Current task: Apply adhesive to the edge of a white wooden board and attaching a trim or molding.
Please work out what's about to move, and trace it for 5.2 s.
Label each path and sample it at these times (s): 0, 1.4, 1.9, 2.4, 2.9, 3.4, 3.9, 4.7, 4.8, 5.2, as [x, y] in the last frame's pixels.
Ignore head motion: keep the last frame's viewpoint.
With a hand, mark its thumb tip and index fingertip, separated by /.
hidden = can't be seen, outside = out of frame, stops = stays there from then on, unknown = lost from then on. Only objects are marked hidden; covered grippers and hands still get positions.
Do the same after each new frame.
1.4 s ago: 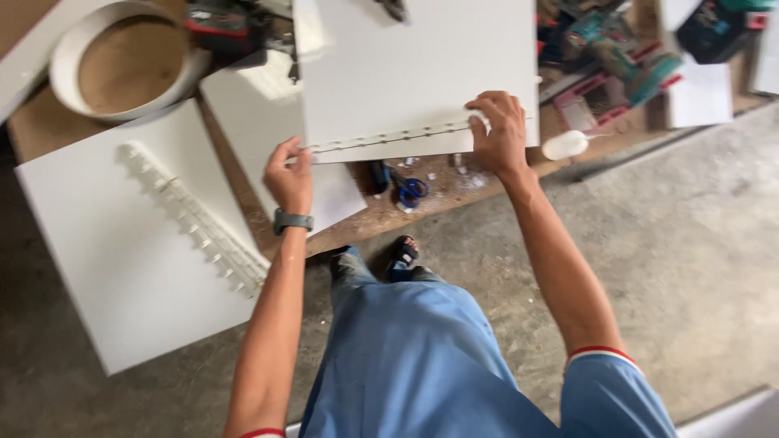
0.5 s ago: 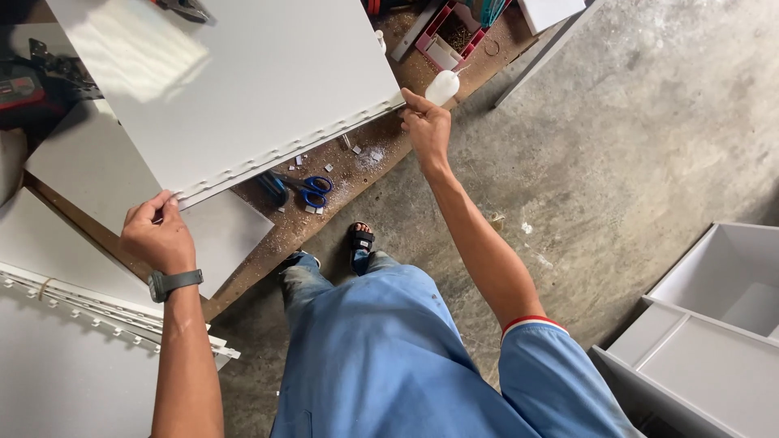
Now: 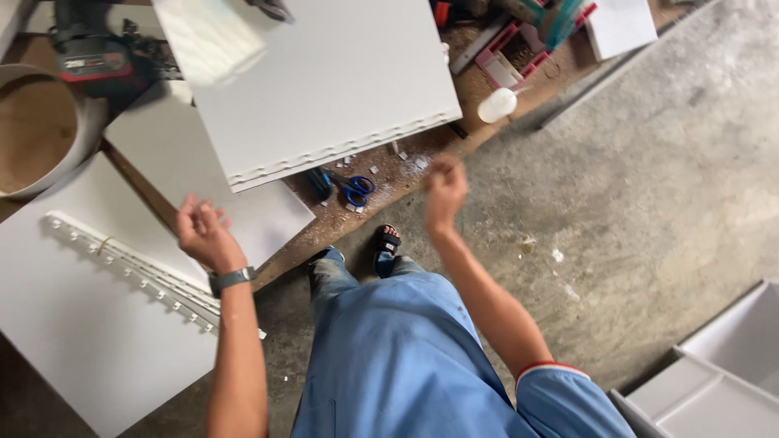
white notched plastic trim strip: [343, 147] [343, 147] [343, 147] [343, 147] [343, 147] [353, 150] [361, 148] [371, 143] stops
orange and blue pliers: [265, 5] [265, 5] [268, 73] [304, 271] [315, 267] [354, 241] [370, 217] [444, 206] [449, 207] [456, 201]
left hand: [211, 209]/[201, 196] [131, 285]/[167, 277] [196, 238]/[161, 208] [343, 261]/[329, 255] [312, 259]/[305, 249] [243, 163]/[251, 168] [249, 163]/[255, 169] stops
right hand: [432, 169]/[426, 166] [263, 112]/[267, 62] [306, 84]/[305, 84] [334, 299]/[332, 246] [319, 301]/[321, 296] [361, 273]/[354, 256] [384, 253]/[371, 238] [429, 244]/[426, 227] [436, 242]/[432, 225] [457, 233]/[446, 219]

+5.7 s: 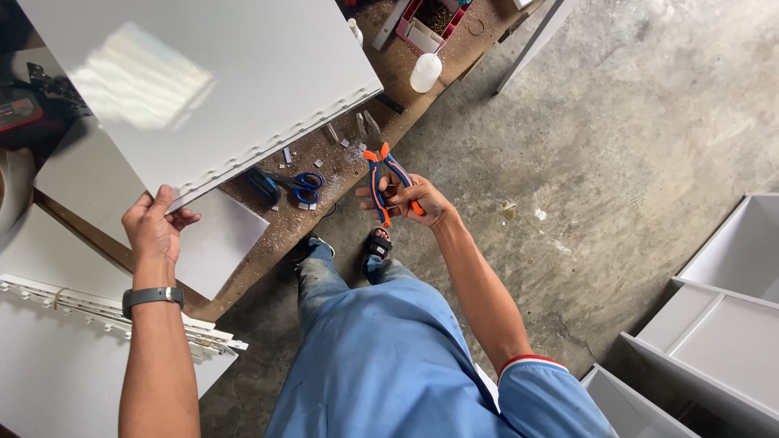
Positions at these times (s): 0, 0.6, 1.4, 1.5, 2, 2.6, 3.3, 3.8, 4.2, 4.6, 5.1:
white notched plastic trim strip: [278, 142] [276, 142] [277, 144] [278, 144] [285, 145] [296, 145] [288, 139] [286, 144] [288, 143] [287, 144] [280, 145]
orange and blue pliers: [381, 164] [375, 165] [370, 156] [369, 158] [397, 137] [337, 163] [362, 184] [360, 185] [346, 194] [331, 199] [330, 213]
left hand: [165, 183]/[172, 188] [165, 183]/[173, 188] [166, 187]/[174, 192] [166, 187]/[174, 192] [173, 191]/[179, 198] [186, 189]/[192, 193] [182, 184]/[189, 188] [182, 188]/[189, 189] [184, 187]/[192, 185] [185, 188]/[193, 186] [180, 183]/[191, 184]
right hand: [398, 199]/[383, 187] [398, 196]/[379, 187] [383, 186]/[387, 176] [377, 191]/[382, 179] [417, 161]/[415, 155] [316, 180]/[326, 179] [378, 219]/[363, 204] [389, 216]/[366, 200] [372, 223]/[353, 210] [360, 231]/[338, 216] [354, 246]/[335, 229]

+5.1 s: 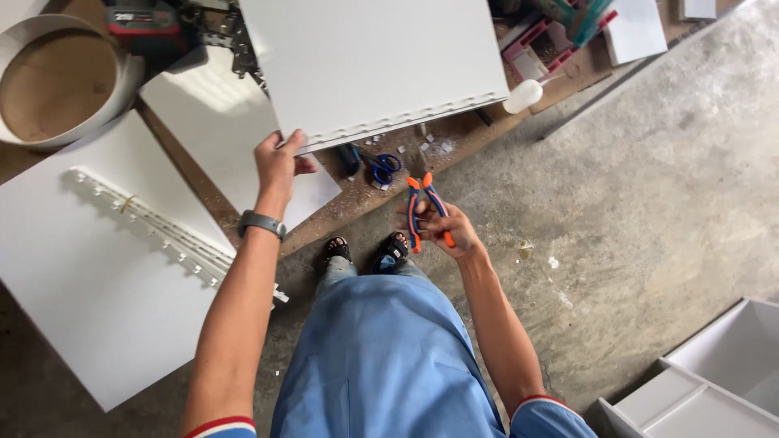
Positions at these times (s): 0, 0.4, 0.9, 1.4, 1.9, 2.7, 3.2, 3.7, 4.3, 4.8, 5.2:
white notched plastic trim strip: [402, 119] [394, 121] [398, 121] [398, 121] [401, 120] [400, 119] [402, 119] [410, 109] [428, 100] [418, 108] [411, 97]
orange and blue pliers: [422, 193] [423, 213] [434, 217] [421, 215] [401, 200] [382, 182] [379, 179] [400, 166] [425, 142] [406, 159] [396, 167]
large glossy white board: [374, 49] [374, 49] [374, 49] [374, 49] [374, 49] [374, 49] [374, 49] [363, 42] [340, 3] [360, 12] [358, 14]
left hand: [297, 129]/[302, 133] [283, 144]/[276, 132] [291, 158]/[288, 143] [291, 158]/[291, 144] [292, 155]/[292, 144] [292, 156]/[293, 145] [293, 141]/[297, 141] [314, 147]/[314, 145] [333, 142]/[332, 143] [316, 142]/[315, 143] [314, 142]/[315, 143]
right hand: [436, 229]/[422, 210] [434, 249]/[422, 229] [443, 251]/[433, 232] [436, 249]/[422, 230] [416, 236]/[402, 217] [396, 212]/[385, 196] [381, 206]/[384, 194] [413, 194]/[412, 181] [442, 168]/[420, 158] [420, 185]/[409, 172] [406, 194]/[406, 183]

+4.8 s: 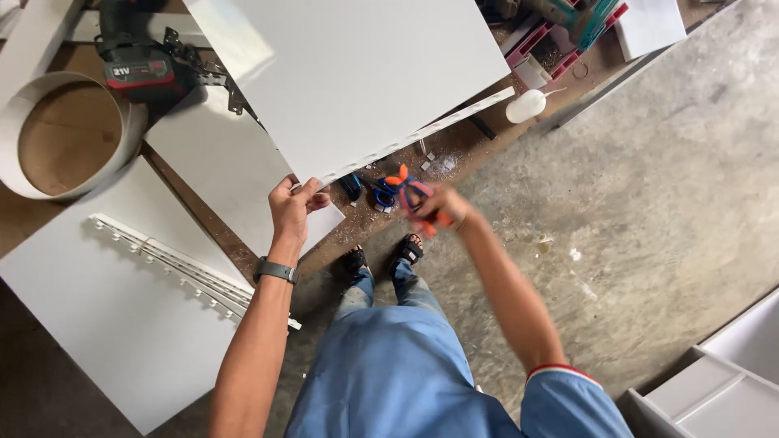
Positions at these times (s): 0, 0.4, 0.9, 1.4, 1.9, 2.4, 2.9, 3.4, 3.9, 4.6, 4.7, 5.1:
white notched plastic trim strip: [414, 137] [406, 126] [402, 115] [401, 113] [397, 118] [400, 118] [403, 112] [394, 120] [393, 115] [404, 135] [402, 137] [400, 131]
orange and blue pliers: [405, 189] [396, 197] [427, 170] [365, 201] [385, 216] [384, 209] [382, 202] [395, 192] [372, 218] [382, 239] stops
large glossy white board: [347, 55] [343, 56] [343, 57] [322, 26] [312, 29] [314, 33] [313, 24] [314, 31] [308, 34] [328, 59] stops
left hand: [315, 180]/[315, 179] [313, 180]/[315, 179] [316, 175]/[317, 178] [319, 170]/[320, 174] [316, 173]/[318, 177] [316, 174]/[319, 176] [316, 174]/[319, 177] [310, 174]/[311, 179] [308, 171]/[308, 177] [311, 178]/[313, 181] [311, 181]/[311, 183] [306, 181]/[297, 197]
right hand: [421, 213]/[410, 201] [407, 222]/[407, 211] [449, 189]/[443, 189] [347, 219]/[353, 213] [387, 244]/[389, 234] [383, 236]/[385, 228] [379, 230]/[383, 222] [402, 215]/[405, 207] [391, 251]/[376, 233] [402, 273]/[386, 257] [399, 272]/[385, 256] [401, 268]/[384, 251]

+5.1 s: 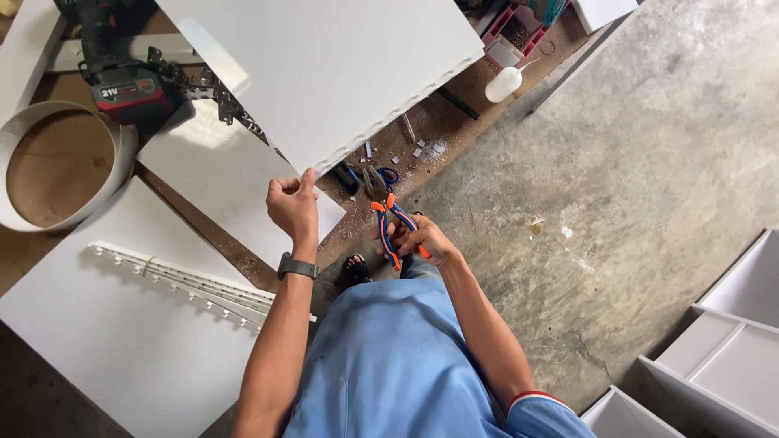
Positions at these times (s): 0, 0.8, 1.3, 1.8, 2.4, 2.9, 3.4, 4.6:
white notched plastic trim strip: [396, 113] [396, 116] [397, 117] [397, 123] [403, 116] [403, 117] [421, 100] [442, 140]
orange and blue pliers: [388, 215] [390, 202] [386, 198] [386, 196] [402, 176] [385, 204] [406, 175] [445, 140]
large glossy white board: [319, 52] [340, 57] [340, 57] [340, 57] [340, 53] [323, 47] [364, 46] [364, 46]
left hand: [310, 170]/[302, 187] [314, 175]/[303, 192] [318, 177]/[306, 194] [297, 160]/[304, 172] [307, 159]/[315, 164] [313, 156]/[318, 166] [366, 163]/[348, 138] [382, 200]/[373, 190]
right hand: [410, 247]/[392, 233] [410, 233]/[392, 220] [406, 230]/[389, 217] [393, 221]/[391, 213] [419, 199]/[408, 188] [374, 229]/[379, 217] [414, 198]/[417, 179] [500, 83]/[500, 72]

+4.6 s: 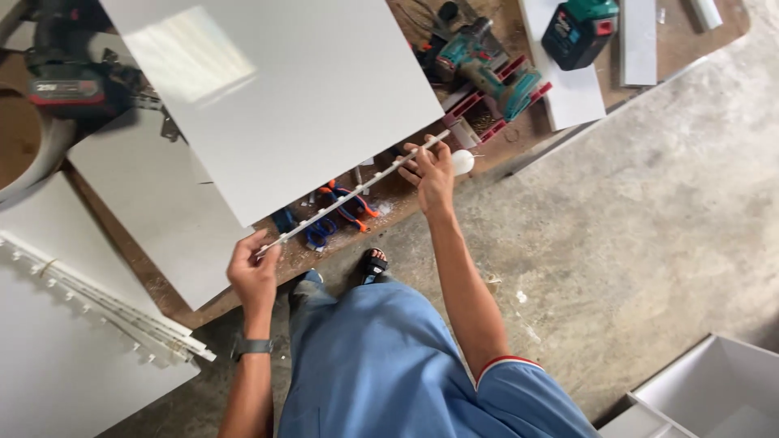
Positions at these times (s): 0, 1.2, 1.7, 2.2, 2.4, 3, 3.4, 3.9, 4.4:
white notched plastic trim strip: [353, 195] [342, 183] [340, 182] [234, 277] [138, 263] [183, 252] [177, 256] [255, 295] [286, 304]
large glossy white board: [270, 85] [270, 85] [270, 85] [270, 85] [270, 85] [270, 85] [270, 85] [270, 85] [279, 104]
left hand: [275, 245]/[267, 233] [255, 233]/[242, 238] [256, 235]/[245, 236] [134, 369]/[130, 364] [96, 409]/[98, 401] [119, 394]/[111, 390] [117, 386]/[115, 379] [122, 376]/[126, 362] [149, 366]/[155, 352]
right hand: [424, 148]/[428, 137] [427, 130]/[430, 116] [424, 130]/[426, 115] [356, 158]/[400, 146] [282, 226]/[312, 181] [261, 270]/[250, 220] [460, 112]/[482, 91] [417, 114]/[432, 93] [422, 139]/[422, 150]

